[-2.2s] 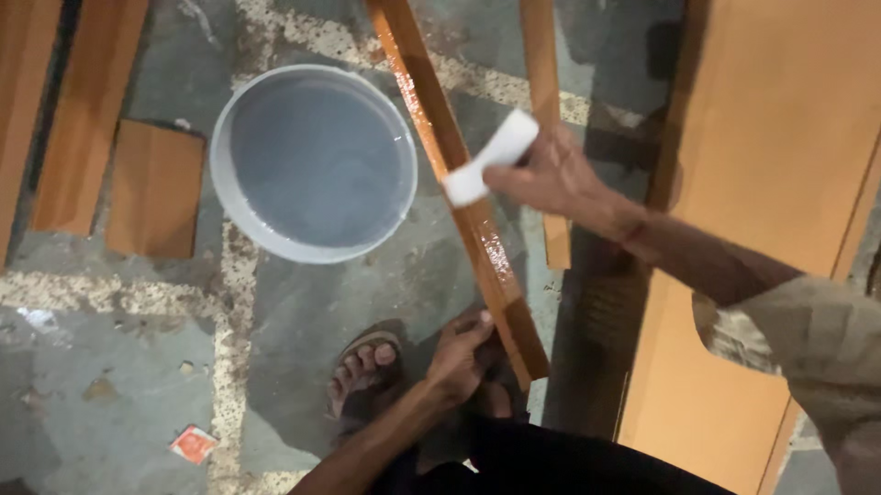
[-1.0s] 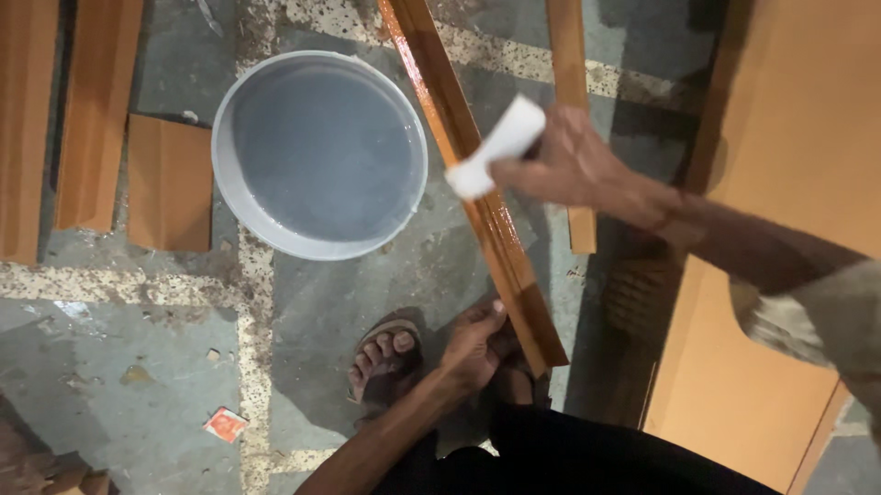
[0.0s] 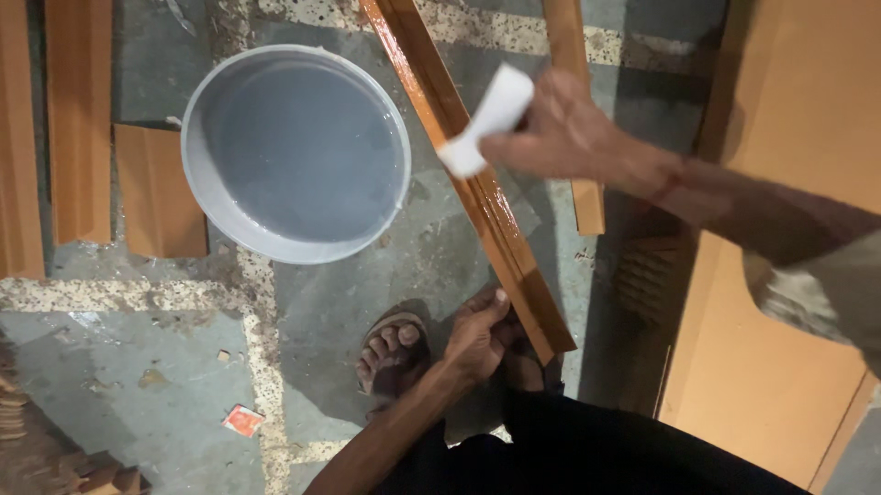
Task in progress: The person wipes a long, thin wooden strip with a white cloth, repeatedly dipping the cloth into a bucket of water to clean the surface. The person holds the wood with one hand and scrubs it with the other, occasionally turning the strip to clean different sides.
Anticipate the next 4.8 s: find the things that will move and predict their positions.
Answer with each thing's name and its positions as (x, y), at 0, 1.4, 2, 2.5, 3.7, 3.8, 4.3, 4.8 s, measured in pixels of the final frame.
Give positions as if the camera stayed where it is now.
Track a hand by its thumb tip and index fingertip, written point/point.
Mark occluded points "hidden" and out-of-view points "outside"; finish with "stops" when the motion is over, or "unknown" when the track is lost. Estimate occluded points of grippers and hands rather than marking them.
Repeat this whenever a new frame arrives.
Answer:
white foam wiping pad: (487, 120) (545, 223) (545, 260) (589, 262) (353, 155) (265, 216) (254, 118) (429, 114)
long orange-brown angled strip: (471, 176) (470, 196) (470, 211) (495, 229) (459, 186) (463, 214) (421, 162) (415, 147)
left hand: (501, 295)/(516, 290) (489, 283)/(506, 273) (494, 288)/(501, 268) (491, 265)/(524, 248) (440, 242)/(488, 210) (437, 252)/(477, 217) (428, 284)/(470, 258) (436, 279)/(473, 248)
right hand: (493, 150)/(480, 130) (548, 242)/(547, 228) (554, 281)/(554, 267) (586, 302)/(591, 266) (370, 213)/(360, 141) (282, 240)/(263, 196) (266, 138)/(296, 102) (442, 128)/(444, 141)

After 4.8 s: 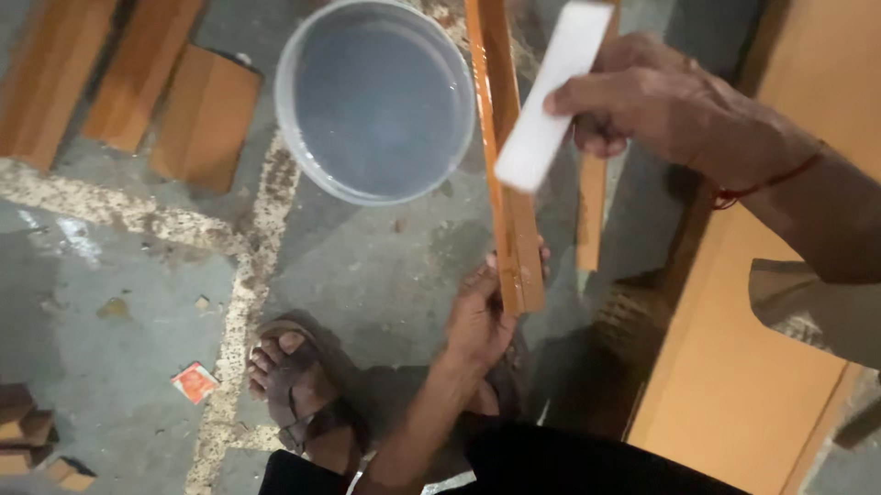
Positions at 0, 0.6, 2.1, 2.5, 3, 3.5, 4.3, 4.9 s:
white foam wiping pad: (553, 96) (566, 175) (572, 227) (613, 118) (560, 130) (607, 214) (572, 279) (559, 177)
long orange-brown angled strip: (501, 138) (502, 144) (506, 162) (499, 167) (507, 196) (504, 173) (492, 178) (488, 130)
left hand: (490, 257)/(524, 240) (505, 259)/(525, 241) (506, 258)/(519, 245) (505, 260)/(518, 231) (503, 257)/(519, 232) (500, 254)/(514, 237) (491, 258)/(514, 234) (488, 265)/(500, 253)
right hand: (566, 107)/(553, 124) (554, 209)/(557, 188) (572, 251)/(560, 235) (607, 147)/(598, 147) (550, 155)/(551, 142) (607, 247)/(585, 223) (572, 305)/(559, 276) (542, 209)/(523, 163)

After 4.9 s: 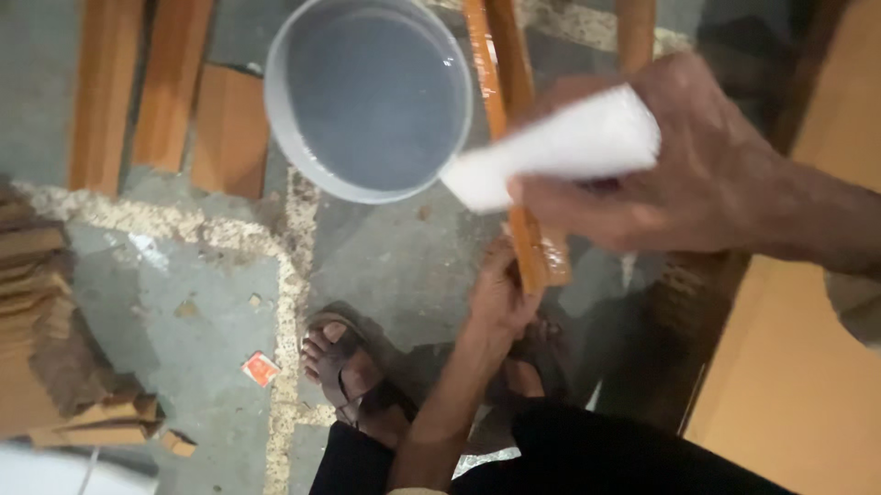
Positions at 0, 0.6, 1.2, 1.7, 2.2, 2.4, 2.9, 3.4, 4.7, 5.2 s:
white foam wiping pad: (553, 148) (387, 76) (535, 83) (607, 182) (632, 148) (606, 172) (632, 170) (601, 251) (675, 156) (573, 60)
long orange-brown angled strip: (505, 89) (548, 201) (513, 69) (522, 122) (521, 126) (517, 131) (529, 139) (523, 141) (547, 145) (549, 145)
left hand: (515, 237)/(528, 224) (531, 242)/(550, 212) (522, 235)/(551, 214) (521, 230)/(540, 216) (521, 233)/(540, 213) (523, 233)/(540, 211) (531, 233)/(548, 211) (532, 232)/(544, 221) (545, 222)/(558, 206) (539, 223)/(560, 219)
right hand: (534, 188)/(513, 135) (400, 100)/(388, 56) (545, 92)/(550, 81) (603, 216)/(605, 200) (622, 195)/(627, 162) (603, 209)/(602, 180) (625, 221)/(619, 175) (620, 286)/(607, 258) (663, 209)/(666, 178) (619, 49)/(623, 70)

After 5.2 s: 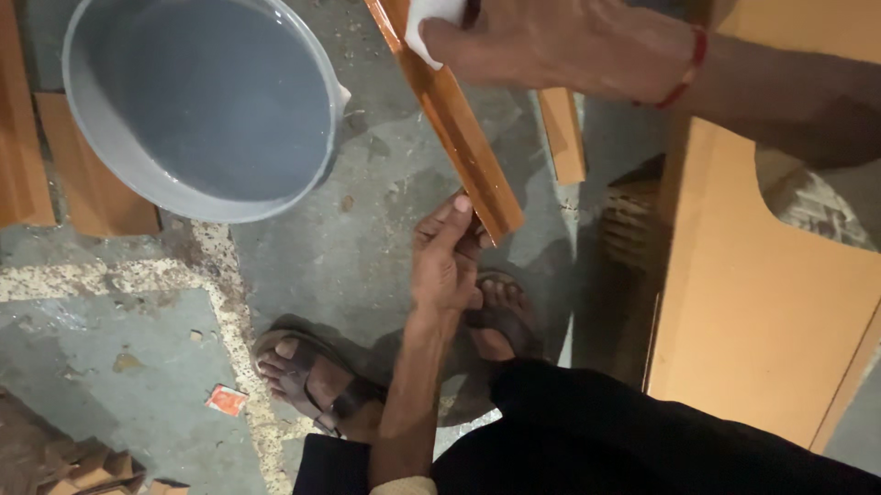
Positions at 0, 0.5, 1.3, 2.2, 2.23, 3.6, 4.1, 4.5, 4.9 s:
white foam wiping pad: (432, 21) (440, 19) (512, 112) (485, 37) (491, 40) (570, 228) (556, 215) (546, 148) (575, 194)
left hand: (461, 203)/(483, 193) (470, 195)/(486, 192) (473, 189)/(487, 192) (460, 182)/(480, 172) (462, 182)/(481, 173) (455, 173)/(470, 164) stops
right hand: outside/(488, 19) (449, 22)/(494, 30) (519, 144)/(500, 143) (520, 61)/(499, 51) (517, 63)/(497, 54) (569, 248)/(571, 234) (564, 241)/(573, 224) (555, 180)/(552, 141) (587, 230)/(576, 193)

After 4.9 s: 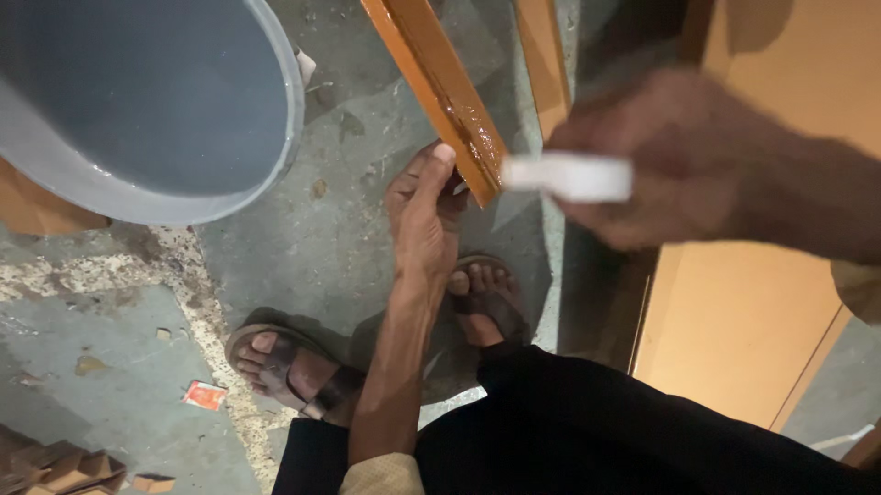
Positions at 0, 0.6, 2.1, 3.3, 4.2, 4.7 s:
white foam wiping pad: (567, 176) (553, 224) (568, 159) (560, 157) (585, 40) (556, 3)
long orange-brown angled strip: (434, 91) (437, 93) (437, 96) (429, 109) outside outside
left hand: (441, 154)/(460, 144) (443, 152)/(456, 145) (442, 153)/(457, 143) (440, 169)/(458, 149) (411, 222)/(353, 182) (450, 247)/(371, 198)
right hand: (581, 215)/(568, 175) (580, 228)/(540, 190) (539, 210)/(550, 169) (542, 204)/(545, 174) (545, 80)/(540, 1) (522, 57)/outside

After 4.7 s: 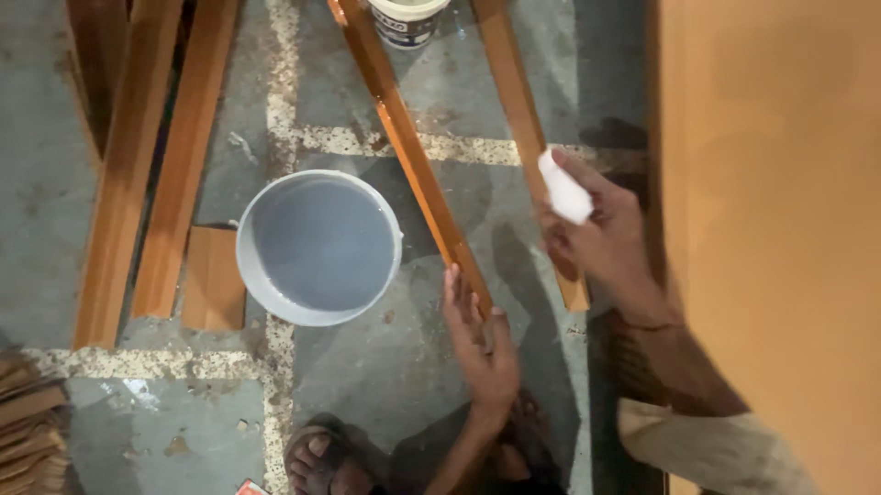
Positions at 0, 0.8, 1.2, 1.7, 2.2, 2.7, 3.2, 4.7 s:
white foam wiping pad: (564, 186) (570, 196) (567, 194) (571, 204) (471, 149) (316, 219) (328, 231) (664, 15)
long orange-brown angled strip: (523, 124) (520, 122) (520, 108) (506, 136) (542, 213) (517, 143) (508, 160) (548, 137)
left hand: (493, 309)/(450, 271) (497, 301)/(464, 269) (516, 298)/(504, 276) (526, 307)/(555, 308) (580, 338)/(599, 337) (550, 329)/(576, 311) (550, 313)/(560, 314) (532, 312)/(544, 344)
right hand: (547, 206)/(555, 152) (551, 236)/(577, 181) (544, 237)/(578, 178) (530, 252)/(582, 183) (460, 193)/(456, 165) (323, 235)/(319, 212) (334, 245)/(344, 221) outside/(679, 20)

